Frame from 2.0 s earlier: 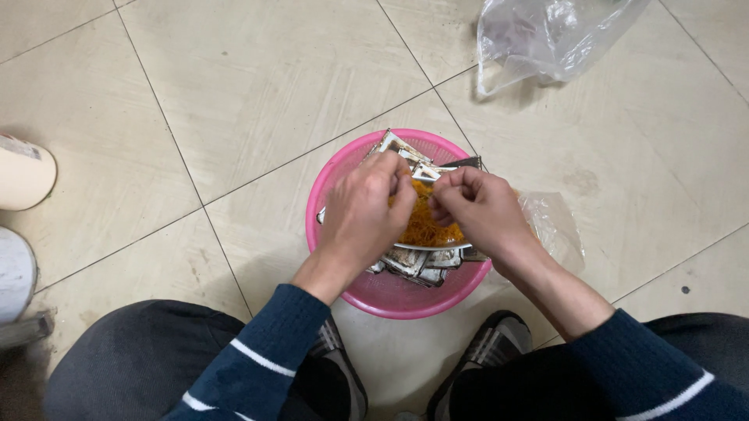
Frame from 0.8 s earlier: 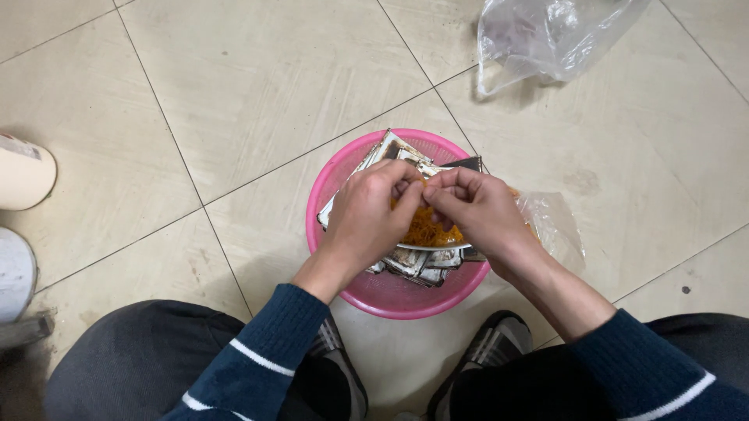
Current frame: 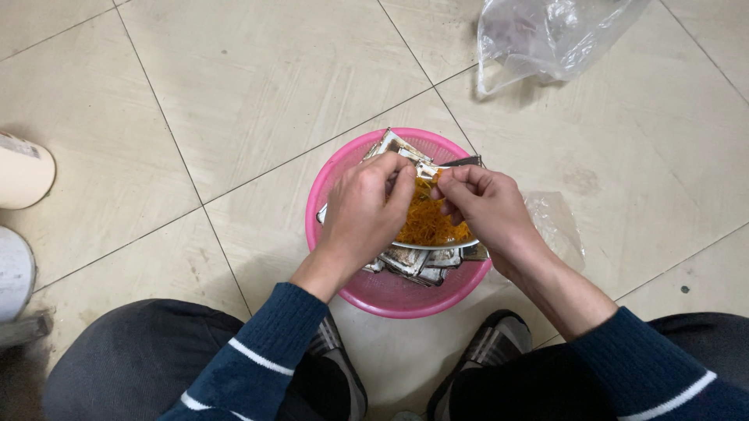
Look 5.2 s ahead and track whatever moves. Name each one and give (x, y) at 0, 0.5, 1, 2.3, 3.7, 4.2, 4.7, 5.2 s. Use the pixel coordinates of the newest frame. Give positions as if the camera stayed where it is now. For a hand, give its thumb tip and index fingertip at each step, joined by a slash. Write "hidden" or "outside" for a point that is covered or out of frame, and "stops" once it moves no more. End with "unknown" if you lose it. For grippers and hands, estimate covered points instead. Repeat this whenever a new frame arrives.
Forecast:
small bunch of orange strands: (435, 178) (427, 184) (426, 185) (429, 186) (426, 183) (430, 185) (438, 182) (435, 193)
left hand: (408, 173)/(412, 182) (420, 188)/(419, 187) (420, 187)/(423, 180) (420, 190)/(417, 193) (413, 180)/(414, 181) (409, 190)/(401, 189) (406, 191)/(407, 194) (423, 203)/(432, 188)
right hand: (443, 182)/(437, 185) (433, 189)/(432, 188) (430, 192)/(428, 191) (439, 187)/(430, 194) (434, 192)/(420, 194) (441, 187)/(434, 191) (443, 187)/(440, 188) (470, 150)/(441, 162)

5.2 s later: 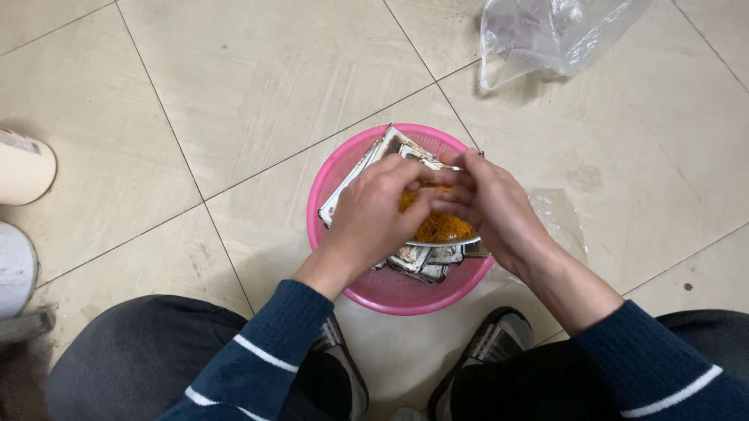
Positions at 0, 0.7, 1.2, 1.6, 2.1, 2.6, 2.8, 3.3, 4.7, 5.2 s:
left hand: (424, 201)/(434, 185) (412, 184)/(412, 183) (420, 203)/(423, 191) (412, 193)/(412, 191) (399, 189)/(403, 188) (387, 239)/(404, 224) (375, 223)/(377, 216) (381, 196)/(384, 202) (426, 219)/(424, 219) (427, 222)/(425, 222)
right hand: (472, 148)/(443, 159) (467, 153)/(439, 161) (475, 148)/(439, 153) (476, 143)/(434, 148) (459, 172)/(448, 168) (432, 232)/(411, 208) (439, 225)/(445, 220) (469, 195)/(465, 193) (518, 253)/(529, 229) (529, 246)/(529, 242)

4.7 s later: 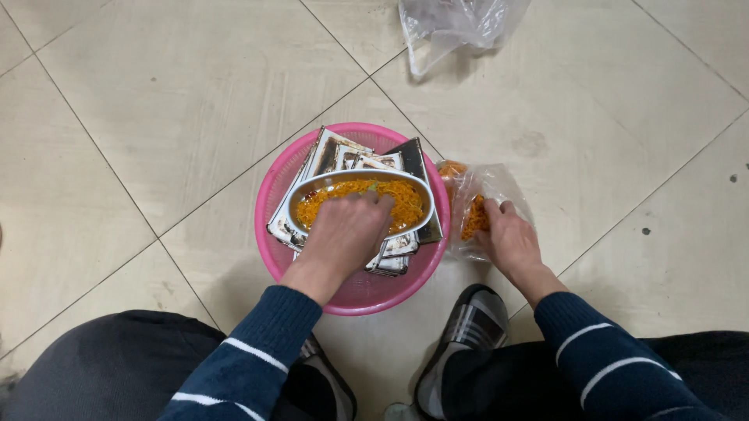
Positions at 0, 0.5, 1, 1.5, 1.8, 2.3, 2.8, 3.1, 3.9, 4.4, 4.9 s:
small bunch of orange strands: hidden (483, 206) (488, 204) (500, 190) (438, 184) (364, 192) (364, 194) (365, 196) (398, 186) (402, 199) (389, 207)
left hand: (378, 218)/(376, 218) (378, 221)/(377, 222) (377, 220)/(378, 219) (379, 218)/(379, 218) (393, 202)/(397, 180) (347, 203)/(352, 184) (350, 199)/(353, 194) (349, 197)/(352, 200) (347, 195)/(349, 205) (351, 205)/(349, 210) (358, 208)/(358, 194)
right hand: (480, 235)/(486, 210) (490, 226)/(489, 222) (490, 212)/(488, 204) (513, 189)/(507, 183) (452, 177)/(446, 174) (378, 187)/(363, 172) (368, 193)/(359, 181) (375, 184)/(365, 183) (413, 163)/(400, 168) (400, 177)/(387, 170) (389, 187)/(376, 179)

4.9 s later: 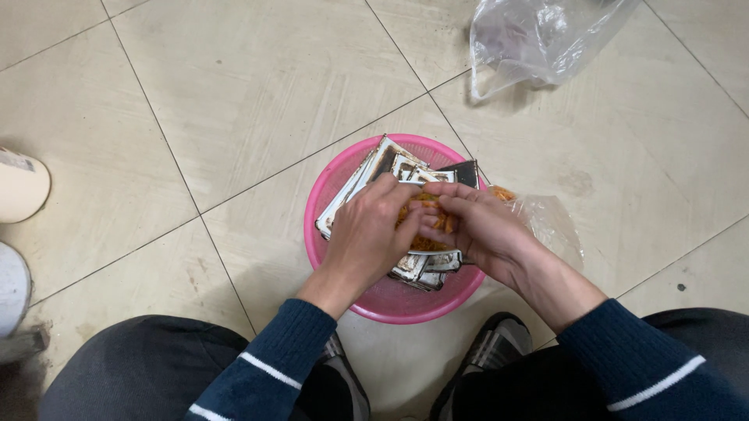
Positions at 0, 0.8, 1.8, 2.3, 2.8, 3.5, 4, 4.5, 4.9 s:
small bunch of orange strands: (442, 216) (429, 205) (421, 201) (424, 196) (426, 196) (435, 194) (432, 203) (424, 196) (442, 202)
left hand: (414, 212)/(415, 198) (409, 204)/(409, 202) (406, 195)/(415, 188) (417, 201)/(417, 197) (412, 200)/(409, 205) (416, 209)/(411, 208) (415, 210)/(412, 213) (410, 196)/(413, 200) (417, 203)/(413, 204)
right hand: (444, 197)/(430, 186) (436, 193)/(429, 187) (425, 207)/(419, 209) (423, 206)/(422, 207) (433, 200)/(430, 202) (436, 197)/(431, 195) (436, 194)/(424, 187) (428, 206)/(423, 210) (425, 206)/(419, 199)

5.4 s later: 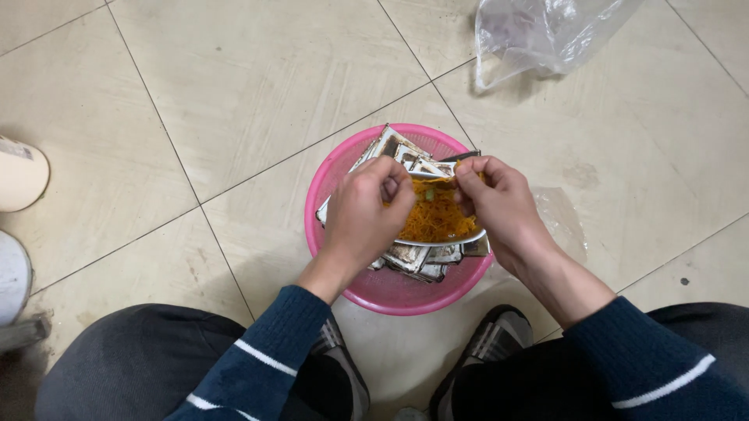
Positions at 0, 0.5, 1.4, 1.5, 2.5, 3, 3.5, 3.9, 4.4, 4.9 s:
small bunch of orange strands: (459, 178) (468, 178) (448, 184) (448, 185) (447, 184) (460, 187) (445, 205) (437, 210) stops
left hand: (406, 188)/(403, 192) (406, 188)/(409, 191) (424, 202)/(421, 202) (426, 200)/(422, 202) (396, 180)/(395, 188) (407, 195)/(402, 196) (426, 204)/(432, 188) (416, 198)/(421, 192) (410, 194)/(420, 189) (425, 203)/(424, 201)
right hand: (462, 169)/(453, 174) (462, 169)/(456, 170) (438, 185)/(433, 176) (438, 183)/(433, 177) (456, 179)/(444, 188) (440, 187)/(445, 189) (462, 156)/(434, 170) (430, 194)/(416, 189) (444, 184)/(435, 174) (443, 188)/(429, 170)

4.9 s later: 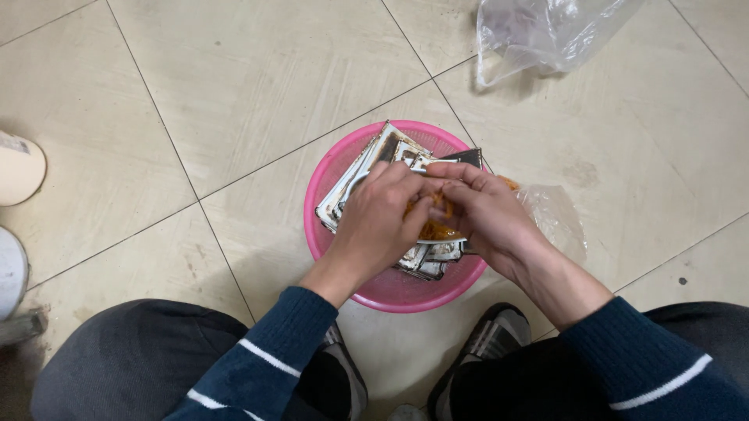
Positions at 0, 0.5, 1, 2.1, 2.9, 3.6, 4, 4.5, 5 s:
small bunch of orange strands: (441, 205) (445, 195) (434, 198) (429, 192) (428, 188) (446, 188) (446, 186) (448, 183) (450, 182)
left hand: (427, 201)/(426, 199) (409, 179)/(413, 183) (417, 197)/(421, 193) (413, 185)/(416, 184) (422, 195)/(420, 195) (418, 195)/(410, 201) (417, 201)/(410, 203) (416, 195)/(411, 196) (412, 196)/(410, 198)
right hand: (445, 187)/(431, 169) (452, 186)/(441, 174) (442, 188)/(437, 171) (446, 183)/(429, 178) (435, 194)/(426, 197) (448, 180)/(441, 184) (435, 184)/(433, 185) (444, 177)/(441, 179) (446, 181)/(443, 178)

